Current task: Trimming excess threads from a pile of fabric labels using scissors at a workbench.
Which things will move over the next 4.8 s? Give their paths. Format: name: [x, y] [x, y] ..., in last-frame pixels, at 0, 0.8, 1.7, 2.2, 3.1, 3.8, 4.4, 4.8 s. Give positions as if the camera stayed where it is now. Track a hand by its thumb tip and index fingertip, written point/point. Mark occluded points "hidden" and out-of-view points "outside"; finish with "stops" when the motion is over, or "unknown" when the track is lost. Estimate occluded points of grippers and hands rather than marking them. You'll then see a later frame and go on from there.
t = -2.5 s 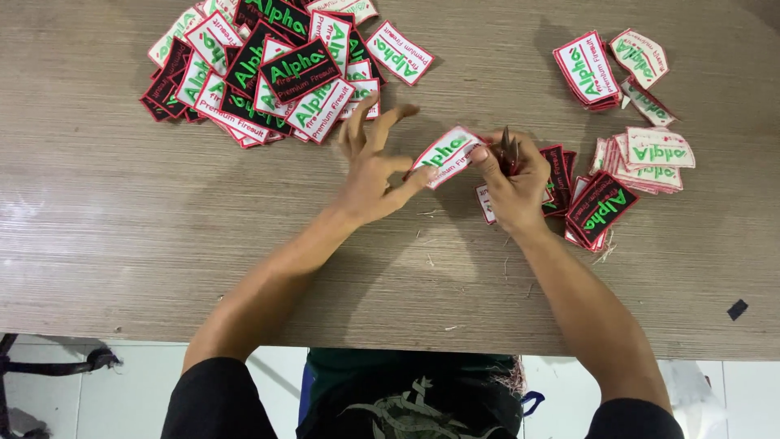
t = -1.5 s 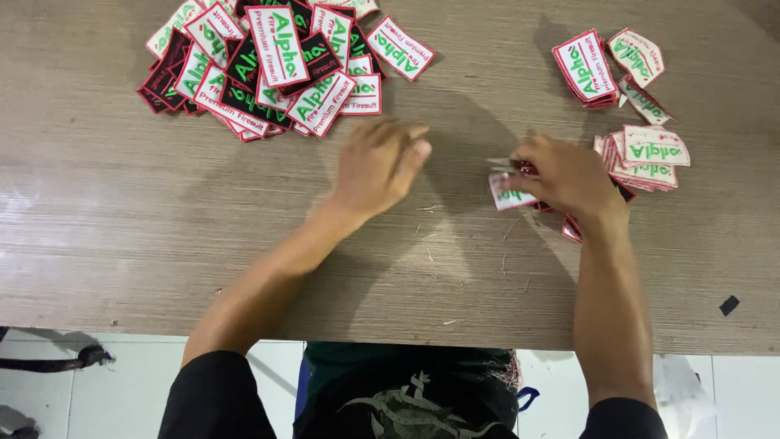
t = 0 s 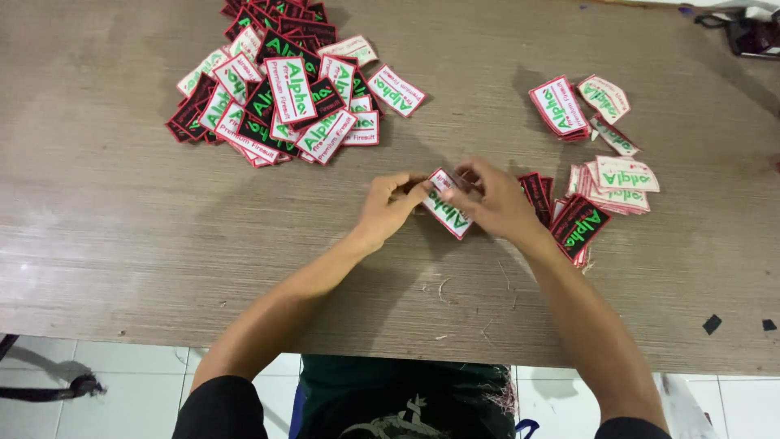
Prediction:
thread snips with red handle: [466, 187] [475, 189] [478, 209] [472, 205] [462, 199] hidden hidden hidden
white Alpha label with red border: [447, 205] [442, 217] [432, 196] [414, 183] [415, 190] [419, 195] [420, 200] [423, 202]
left hand: [430, 185]/[432, 178] [435, 203]/[439, 184] [423, 187]/[417, 163] [429, 189]/[421, 180] [430, 194]/[419, 184] [434, 196]/[418, 189] [438, 204]/[422, 195] [440, 208]/[425, 198]
right hand: [446, 193]/[457, 187] [460, 186]/[469, 179] [452, 209]/[459, 209] [468, 191]/[462, 209] [462, 192]/[461, 214] [461, 190]/[463, 219] [451, 189]/[460, 224] [457, 192]/[462, 222]

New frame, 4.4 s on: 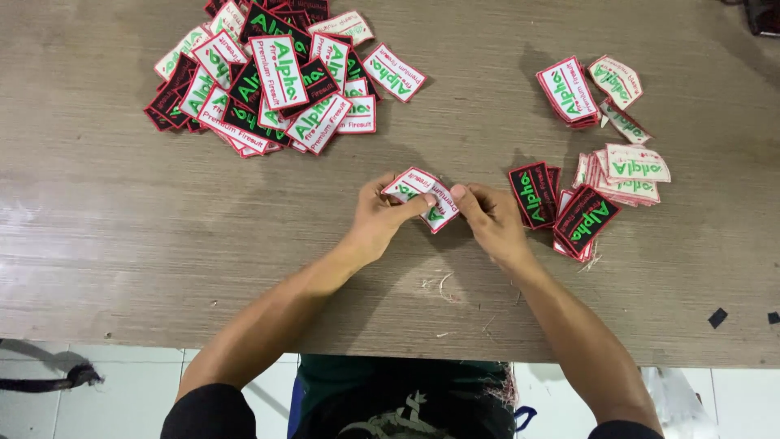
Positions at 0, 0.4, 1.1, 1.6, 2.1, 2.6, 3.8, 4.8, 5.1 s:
thread snips with red handle: hidden hidden hidden hidden [492, 179] [486, 192] hidden hidden [449, 191]
white Alpha label with red border: [422, 199] [425, 201] [429, 206] [431, 207] [434, 207] [422, 195] [432, 206] [441, 217] [440, 219]
left hand: [440, 200]/[423, 191] [443, 205]/[427, 195] [434, 194]/[428, 202] [438, 194]/[426, 205] [440, 196]/[427, 206] [427, 183]/[416, 196] [431, 191]/[422, 170] [444, 193]/[438, 185] [445, 197]/[440, 188]
right hand: [454, 184]/[463, 220] [461, 186]/[465, 219] [451, 190]/[456, 221] [453, 187]/[457, 222] [470, 186]/[464, 190] [456, 195]/[458, 199] [455, 191]/[452, 211] stops

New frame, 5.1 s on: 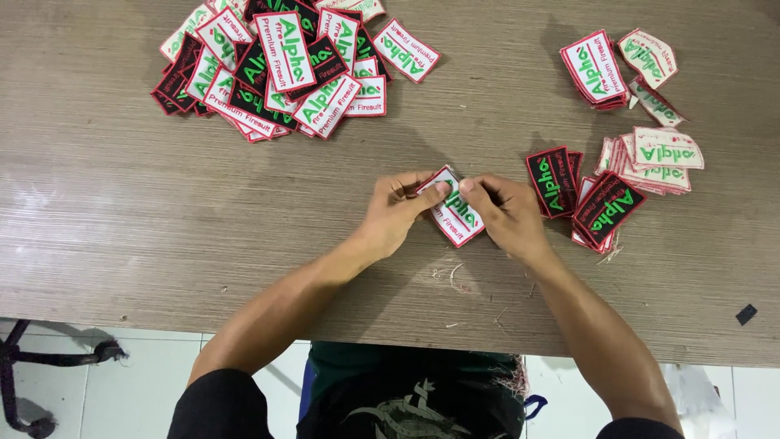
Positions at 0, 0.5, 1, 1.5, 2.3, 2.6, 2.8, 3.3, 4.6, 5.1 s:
thread snips with red handle: [461, 177] [489, 163] [507, 194] [509, 195] [488, 196] [486, 200] [492, 198] [508, 175] [510, 197] [500, 196]
white Alpha label with red border: [451, 206] [436, 208] [429, 201] [431, 205] [438, 209] [441, 215] [442, 214] [446, 192] [431, 189] [436, 196]
left hand: [456, 184]/[452, 174] [448, 185]/[441, 167] [440, 182]/[442, 165] [440, 187]/[438, 159] [450, 195]/[444, 156] [455, 203]/[449, 158] [455, 202]/[450, 160] [401, 149]/[432, 157] [452, 191]/[445, 192] [457, 197]/[449, 201]
right hand: [463, 176]/[459, 198] [496, 160]/[478, 182] [477, 182]/[478, 196] [478, 182]/[481, 198] [470, 191]/[474, 203] [466, 191]/[472, 205] [470, 187]/[473, 204] [480, 176]/[478, 182] [477, 185]/[480, 200] [475, 186]/[476, 201]

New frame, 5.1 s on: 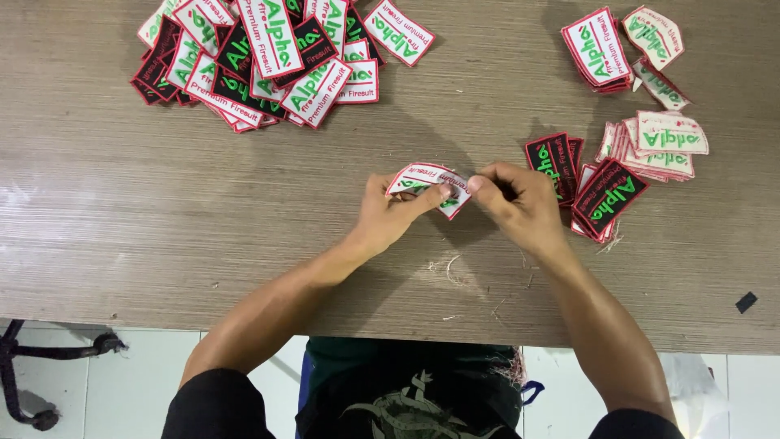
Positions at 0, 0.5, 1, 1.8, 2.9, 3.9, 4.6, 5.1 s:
thread snips with red handle: [497, 187] [495, 184] [493, 182] [509, 188] hidden hidden hidden [505, 165]
white Alpha label with red border: [430, 188] [441, 198] [439, 200] [439, 209] [397, 180] [405, 185] [417, 193] [457, 181]
left hand: [452, 189]/[444, 192] [458, 202]/[448, 208] [449, 184]/[447, 178] [447, 188]/[449, 181] [440, 176]/[426, 195] [448, 190]/[429, 209] [456, 218]/[443, 221] [453, 226]/[446, 206]

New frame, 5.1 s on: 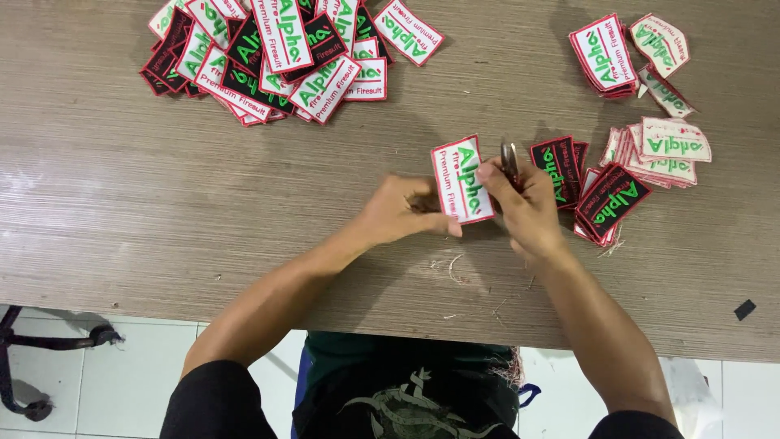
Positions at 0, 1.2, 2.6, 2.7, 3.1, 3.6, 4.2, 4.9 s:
thread snips with red handle: [511, 166] [552, 153] [519, 159] [518, 159] [493, 172] [476, 179] [481, 183] [497, 177]
white Alpha label with red border: [463, 180] [298, 62] stops
black Alpha label with red border: [555, 169] [559, 191] [465, 164] [463, 165] [460, 171] [454, 184] [455, 189] [460, 198]
left hand: [458, 225]/[451, 205] [444, 163]/[421, 144] [421, 146]/[419, 117] [446, 172]/[442, 154] [437, 161]/[436, 157] [438, 168]/[448, 165] [439, 172]/[445, 167] [442, 175]/[448, 173]
right hand: [475, 164]/[476, 178] [532, 169]/[559, 138] [495, 151]/[491, 172] [499, 150]/[493, 172] [494, 174]/[505, 160] [464, 180]/[484, 175] [465, 180]/[486, 175] [465, 180]/[487, 164]

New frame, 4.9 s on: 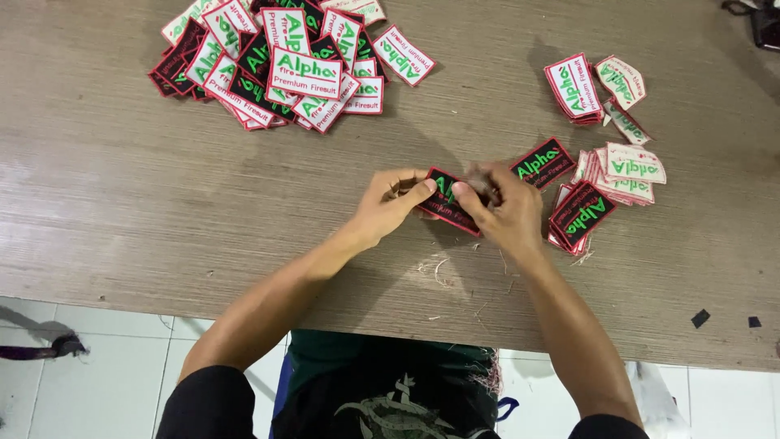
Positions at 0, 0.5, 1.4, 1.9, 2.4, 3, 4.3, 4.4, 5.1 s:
thread snips with red handle: [483, 187] [488, 183] [461, 179] [460, 182] [469, 184] [475, 189] [467, 185] stops
black Alpha label with red border: [451, 201] [449, 197] [449, 180] [451, 185] [452, 185] [452, 191] [433, 164] stops
left hand: [434, 182]/[440, 181] [430, 172]/[436, 166] [433, 176]/[433, 173] [435, 178]/[436, 173] [436, 177]/[442, 171] [433, 183]/[440, 177] [439, 180]/[433, 165] stops
right hand: [454, 187]/[474, 175] [459, 182]/[464, 190] [453, 184]/[472, 179] [452, 184]/[471, 177] [459, 184]/[474, 183] stops

